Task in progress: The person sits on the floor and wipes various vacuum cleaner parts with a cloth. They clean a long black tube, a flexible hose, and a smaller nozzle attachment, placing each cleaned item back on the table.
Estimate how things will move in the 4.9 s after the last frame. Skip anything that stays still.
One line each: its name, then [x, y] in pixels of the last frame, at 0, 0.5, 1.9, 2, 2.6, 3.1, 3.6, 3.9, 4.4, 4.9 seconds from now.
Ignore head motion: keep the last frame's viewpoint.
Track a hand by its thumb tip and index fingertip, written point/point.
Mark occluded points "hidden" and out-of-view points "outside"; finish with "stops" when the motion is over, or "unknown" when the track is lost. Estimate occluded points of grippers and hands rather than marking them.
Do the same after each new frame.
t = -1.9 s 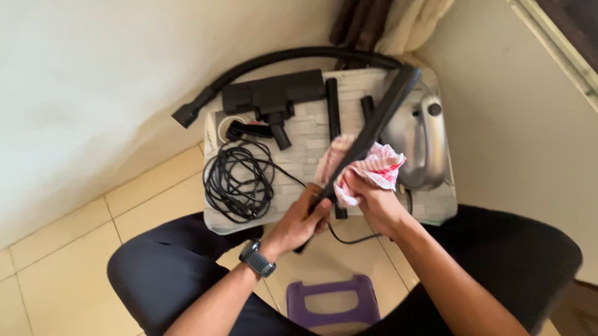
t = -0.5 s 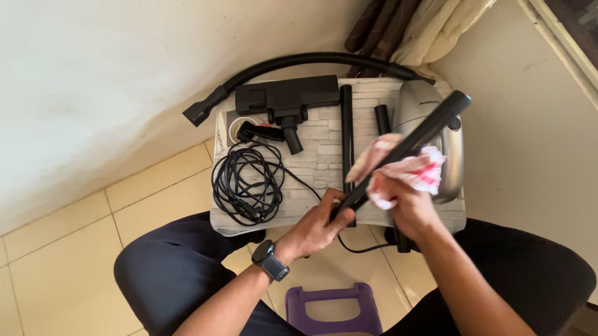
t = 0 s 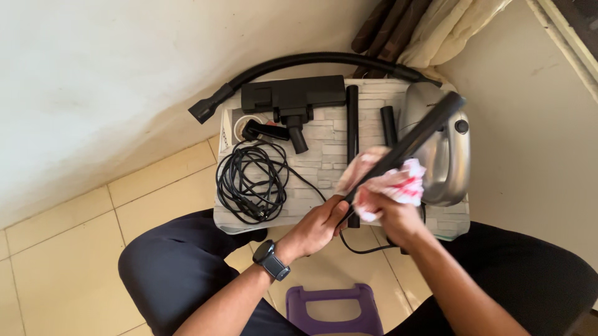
black vacuum extension tube: [381, 169] [386, 170] [373, 185] [377, 188] [363, 179] [364, 190] [362, 190] [370, 192] stops
red and white checked cloth: [383, 183] [377, 186] [411, 160] [425, 159] [382, 180] [372, 178] [356, 187] [410, 151] [415, 150] [404, 156]
left hand: [348, 204]/[349, 212] [346, 208]/[348, 195] [350, 210]/[352, 207] [352, 211]/[353, 208] [342, 201]/[344, 201] [343, 212]/[345, 207] [345, 216]/[344, 206] [348, 214]/[346, 212] [352, 217]/[348, 213] [354, 219]/[348, 218]
right hand: [370, 193]/[369, 192] [363, 195]/[361, 201] [388, 179]/[397, 149] [402, 171]/[416, 145] [368, 201]/[379, 175] [365, 207]/[370, 176] [356, 219]/[349, 189] [394, 175]/[401, 148] [398, 174]/[403, 150] [383, 176]/[391, 150]

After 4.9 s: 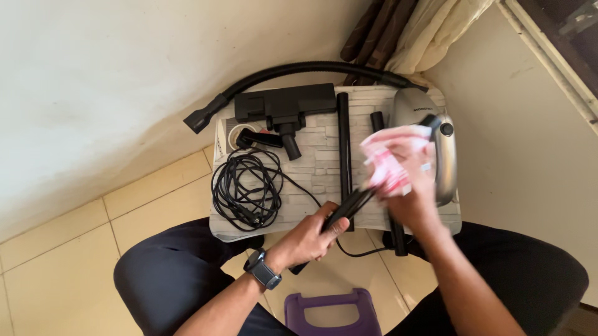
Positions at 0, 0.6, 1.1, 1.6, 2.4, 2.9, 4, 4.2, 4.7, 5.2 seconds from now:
black vacuum extension tube: [363, 193] [362, 190] [321, 196] [302, 171] [341, 182] [345, 191] [358, 188] [353, 193] [350, 191] [339, 189]
red and white checked cloth: [393, 159] [388, 161] [356, 197] [342, 212] [332, 213] [341, 204] [341, 204] [391, 168] [369, 179] [354, 185]
left hand: [347, 221]/[342, 221] [344, 224]/[338, 216] [293, 203]/[295, 179] [335, 209]/[330, 191] [325, 210]/[334, 194] [329, 213]/[334, 206] [334, 223]/[325, 198] [338, 221]/[329, 208] [329, 209]/[337, 226] [329, 207]/[334, 212]
right hand: [374, 179]/[381, 154] [371, 193]/[379, 160] [370, 209]/[365, 178] [331, 225]/[335, 200] [322, 240]/[320, 201] [344, 233]/[329, 200] [344, 233]/[332, 204] [369, 185]/[380, 155] [349, 199]/[355, 169] [337, 205]/[355, 165]

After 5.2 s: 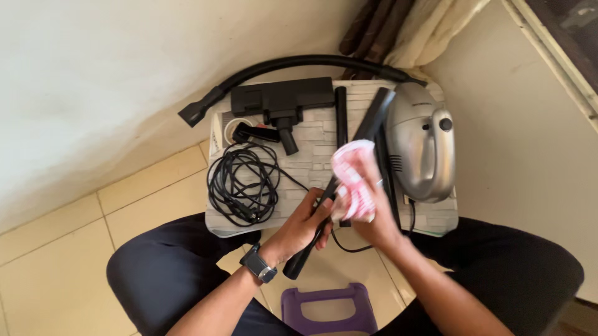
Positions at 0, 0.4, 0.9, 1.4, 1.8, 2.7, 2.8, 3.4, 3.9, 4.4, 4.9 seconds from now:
black vacuum extension tube: [338, 183] [330, 184] [334, 186] [340, 193] [351, 204] [339, 199] [351, 205] [347, 203] [348, 201] [349, 197] [359, 192]
red and white checked cloth: [354, 179] [338, 200] [339, 206] [350, 206] [407, 170] [371, 173] [409, 158] [392, 171] [398, 173] [397, 169] [410, 168]
left hand: [328, 202]/[333, 206] [320, 191]/[330, 209] [320, 194]/[331, 218] [329, 200]/[335, 225] [337, 209]/[335, 235] [326, 204]/[327, 236] [332, 209]/[334, 237] [338, 213]/[334, 228] [340, 214]/[334, 225] [332, 205]/[333, 221] [348, 223]/[344, 203]
right hand: [337, 199]/[355, 159] [330, 219]/[328, 195] [327, 221]/[333, 191] [344, 217]/[342, 195] [383, 171]/[382, 176] [361, 189]/[359, 172] [387, 159]/[382, 157] [372, 176]/[371, 171] [383, 176]/[381, 174] [377, 173]/[374, 180] [395, 168]/[387, 164]

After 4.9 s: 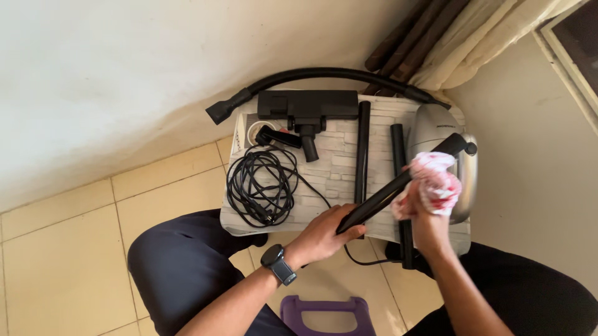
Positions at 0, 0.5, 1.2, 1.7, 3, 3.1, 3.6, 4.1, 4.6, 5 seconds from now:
black vacuum extension tube: [377, 202] [385, 195] [381, 192] [378, 197] [363, 191] [370, 193] [371, 190] [370, 189] [360, 189] [370, 190]
red and white checked cloth: [430, 184] [408, 196] [408, 187] [393, 189] [353, 208] [377, 190] [365, 199] [363, 205] [385, 200] [386, 193]
left hand: [365, 231]/[361, 211] [366, 226]/[362, 211] [354, 238]/[359, 196] [346, 236]/[355, 201] [347, 228]/[343, 206] [351, 232]/[350, 206] [353, 229]/[349, 206] [354, 232]/[355, 201] [350, 214]/[352, 204] [353, 208]/[357, 207]
right hand: [415, 182]/[407, 177] [393, 198]/[390, 196] [385, 206]/[391, 177] [382, 205]/[387, 179] [347, 223]/[342, 196] [367, 203]/[376, 170] [368, 213]/[364, 189] [365, 212]/[360, 197] [388, 197]/[368, 198] [402, 187]/[378, 207]

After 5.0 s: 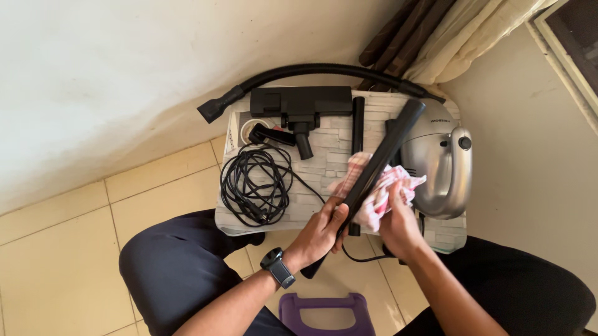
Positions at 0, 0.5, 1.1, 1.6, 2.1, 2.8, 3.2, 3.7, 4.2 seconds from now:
black vacuum extension tube: [363, 187] [380, 204] [390, 194] [391, 197] [394, 191] [399, 168] [416, 177] [409, 165] [398, 162]
red and white checked cloth: [379, 189] [391, 190] [384, 198] [406, 187] [400, 182] [372, 202] [407, 186] [388, 188] [370, 200]
left hand: [346, 206]/[351, 204] [359, 216]/[363, 232] [354, 212]/[361, 227] [363, 232]/[357, 222] [354, 208]/[358, 234] [358, 222]/[356, 211] [364, 240]/[352, 221] [364, 236]/[353, 222] [358, 235]/[350, 218]
right hand: [395, 182]/[372, 203] [386, 184]/[381, 192] [382, 191]/[381, 211] [404, 183]/[399, 205] [400, 178]/[394, 191] [366, 201]/[363, 209] [399, 185]/[395, 195] [384, 189]/[381, 189] [366, 207]/[365, 216]

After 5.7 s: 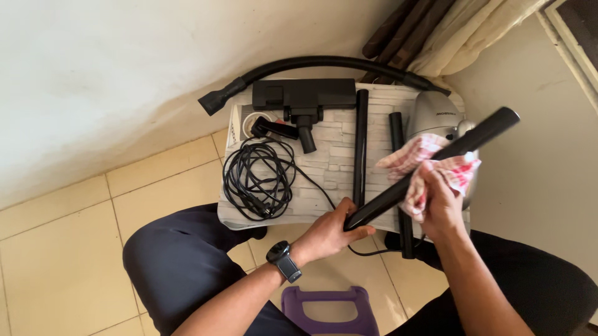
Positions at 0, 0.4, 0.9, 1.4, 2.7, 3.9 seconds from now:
black vacuum extension tube: [420, 175] [411, 168] [414, 172] [418, 177] [424, 183] [408, 172]
red and white checked cloth: [430, 170] [387, 191] [382, 195] [411, 189] [446, 174] [395, 189]
left hand: [373, 232]/[352, 219] [363, 210]/[353, 225] [365, 215]/[358, 227] [359, 203]/[356, 242] [370, 222]/[353, 226] [365, 215]/[355, 222]
right hand: [424, 168]/[417, 181] [385, 189]/[380, 194] [381, 193]/[377, 198] [416, 196]/[411, 208] [439, 167]/[431, 186] [392, 186]/[382, 194]

